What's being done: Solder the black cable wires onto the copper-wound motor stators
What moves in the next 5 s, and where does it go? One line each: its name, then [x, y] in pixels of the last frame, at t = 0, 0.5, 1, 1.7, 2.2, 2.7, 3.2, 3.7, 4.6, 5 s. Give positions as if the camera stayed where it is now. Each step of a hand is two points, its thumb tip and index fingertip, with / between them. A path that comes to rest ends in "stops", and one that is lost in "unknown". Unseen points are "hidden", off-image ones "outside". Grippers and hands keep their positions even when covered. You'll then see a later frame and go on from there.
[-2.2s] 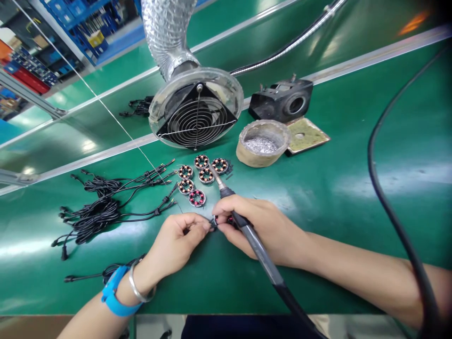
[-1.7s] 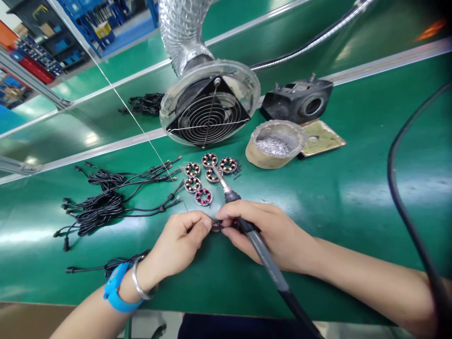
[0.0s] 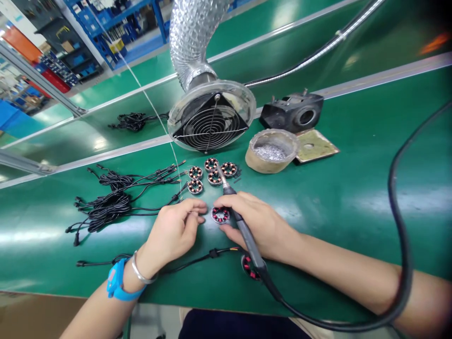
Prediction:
soldering iron: [244, 229] [246, 231] [245, 232] [247, 231] [247, 230] [250, 225] [251, 223] [249, 224] [263, 226] [271, 236]
red-wound motor stator: [221, 214] [222, 221] [224, 218] [227, 218] [226, 221] [231, 217] [231, 218] [230, 217] [236, 217] hidden
bundled black cable: [108, 214] [108, 214] [108, 214] [108, 214] [108, 214] [102, 218] [96, 221] [103, 221] [98, 232] [139, 232]
left hand: [196, 215]/[206, 209] [214, 218]/[207, 228] [216, 227]/[208, 234] [212, 216]/[204, 228] [216, 212]/[206, 224] [167, 212]/[165, 209] [146, 214]/[146, 215] [175, 214]/[175, 214] [168, 250]/[159, 246] [220, 228]/[214, 234]
right hand: [227, 222]/[218, 209] [228, 225]/[219, 217] [231, 224]/[221, 213] [232, 223]/[223, 209] [231, 226]/[222, 213] [235, 221]/[225, 206] [234, 222]/[225, 207] [235, 222]/[224, 205] [237, 224]/[227, 204] [240, 223]/[234, 215]

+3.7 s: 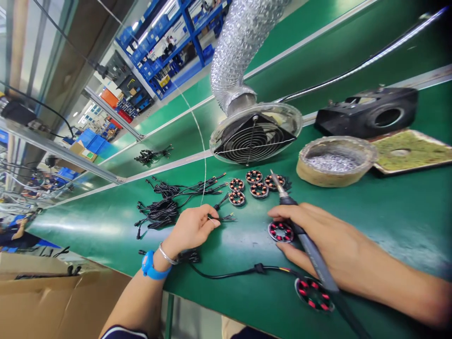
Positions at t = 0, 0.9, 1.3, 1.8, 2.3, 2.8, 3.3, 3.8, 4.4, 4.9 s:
soldering iron: [307, 242] [324, 245] [330, 253] [332, 250] [322, 248] [308, 257] [320, 245] [381, 241] [400, 243] [395, 247]
bundled black cable: [161, 218] [162, 223] [189, 230] [190, 228] stops
left hand: [218, 220]/[218, 221] [215, 246]/[207, 242] [267, 240]/[261, 245] [264, 223]/[263, 246] [257, 216]/[263, 229] [265, 230]/[263, 241] [267, 225]/[263, 238] [263, 222]/[261, 232] stops
right hand: [287, 238]/[272, 218] [288, 239]/[275, 216] [291, 236]/[281, 224] [281, 230]/[279, 218] [276, 233]/[279, 219] [277, 234]/[261, 227] [281, 226]/[273, 218] [313, 215]/[292, 190] [336, 234]/[314, 228] [336, 240]/[309, 230]

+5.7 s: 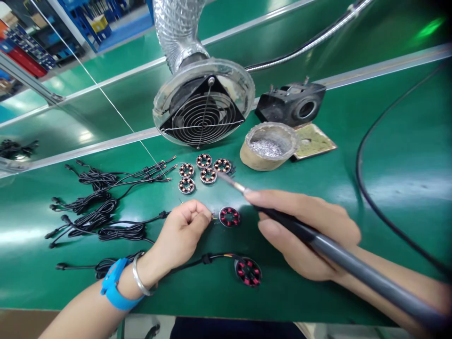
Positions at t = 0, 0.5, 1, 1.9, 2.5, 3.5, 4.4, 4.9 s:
soldering iron: [314, 239] [267, 238] [263, 237] [314, 236] [325, 252] hidden [262, 252] [263, 237]
red-wound motor stator: [230, 217] [225, 221] [227, 218] [230, 215] [230, 215] hidden hidden [220, 215]
left hand: [210, 210]/[206, 223] [212, 219]/[211, 229] [215, 215]/[210, 231] [210, 213]/[209, 224] [212, 213]/[208, 227] [212, 213]/[208, 230] [217, 216]/[211, 234] [212, 213]/[205, 230]
right hand: [263, 217]/[247, 204] [230, 215]/[218, 217] [227, 216]/[216, 217] [257, 219]/[236, 202] [275, 238]/[256, 237] unknown

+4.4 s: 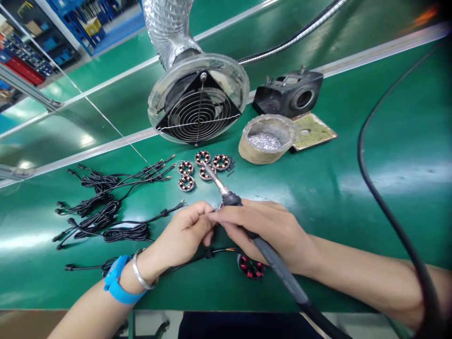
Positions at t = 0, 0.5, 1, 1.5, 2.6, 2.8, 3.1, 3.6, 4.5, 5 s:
soldering iron: [263, 245] [264, 231] [270, 223] [331, 243] [339, 198] [318, 206] [256, 222] [258, 221] [248, 234] [264, 268]
red-wound motor stator: [251, 265] [251, 265] [251, 265] [251, 265] [251, 265] [251, 265] [251, 265] [251, 265] [251, 265] [250, 274]
red-wound motor stator: hidden [221, 211] [222, 204] [225, 204] [225, 204] [225, 204] [223, 204] [225, 205] [220, 211] [246, 247]
left hand: [217, 212]/[213, 230] [213, 209]/[206, 227] [212, 207]/[205, 221] [213, 208]/[205, 223] [215, 208]/[205, 224] [215, 208]/[205, 224] [213, 207]/[206, 224] [212, 218]/[213, 226] [180, 237]/[202, 220] [124, 242]/[131, 229]
right hand: [231, 221]/[215, 219] [231, 215]/[220, 211] [234, 211]/[224, 203] [279, 235]/[254, 228] [289, 176]/[272, 156] [277, 181]/[260, 170] [233, 209]/[224, 210] [234, 210]/[227, 212] [225, 214]/[212, 212] [238, 281]/[231, 244]

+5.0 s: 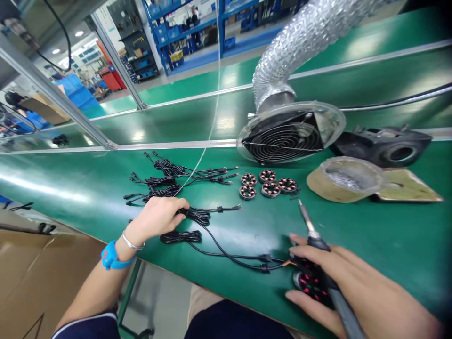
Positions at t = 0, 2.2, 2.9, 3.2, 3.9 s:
soldering iron: [332, 285] [282, 170] [331, 234] [306, 222] [322, 241]
copper-wound motor stator: [270, 189] [270, 189] [264, 210] [267, 218] [285, 234]
copper-wound motor stator: [287, 186] hidden [277, 199] stops
right hand: [294, 287]/[293, 253] [269, 140]/[257, 139] [308, 218]/[290, 211] [295, 208]/[281, 201] [289, 243]/[295, 217]

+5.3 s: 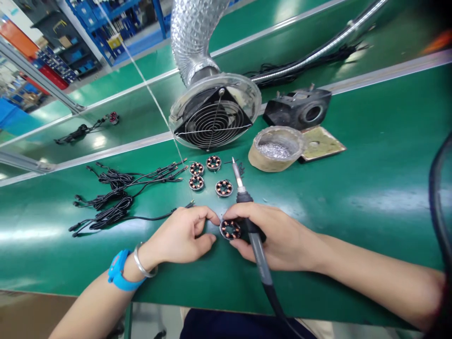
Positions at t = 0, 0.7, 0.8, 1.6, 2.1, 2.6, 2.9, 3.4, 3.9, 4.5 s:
soldering iron: [254, 237] [260, 231] [261, 232] [253, 240] [258, 236] [266, 233] [273, 244] [272, 230] [268, 221] [267, 232]
copper-wound motor stator: [230, 229] [234, 226] [235, 225] [235, 231] [237, 229] hidden hidden hidden hidden [247, 215]
bundled black cable: [112, 216] [112, 216] [112, 216] [112, 216] [112, 216] [137, 224] [139, 224] [141, 232] [140, 234] [137, 234]
left hand: [214, 237]/[216, 229] [221, 240]/[215, 239] [222, 240]/[217, 235] [221, 230]/[209, 236] [199, 219]/[193, 223] [219, 233]/[212, 233] [221, 218]/[226, 233] [232, 222]/[230, 233] [227, 213]/[224, 223] [228, 213]/[226, 223]
right hand: [240, 235]/[230, 223] [241, 231]/[237, 216] [242, 230]/[237, 216] [241, 237]/[227, 223] [244, 232]/[230, 219] [241, 227]/[238, 214] [243, 230]/[241, 232] [241, 223]/[242, 209] [239, 216]/[241, 199] [239, 217]/[231, 211]

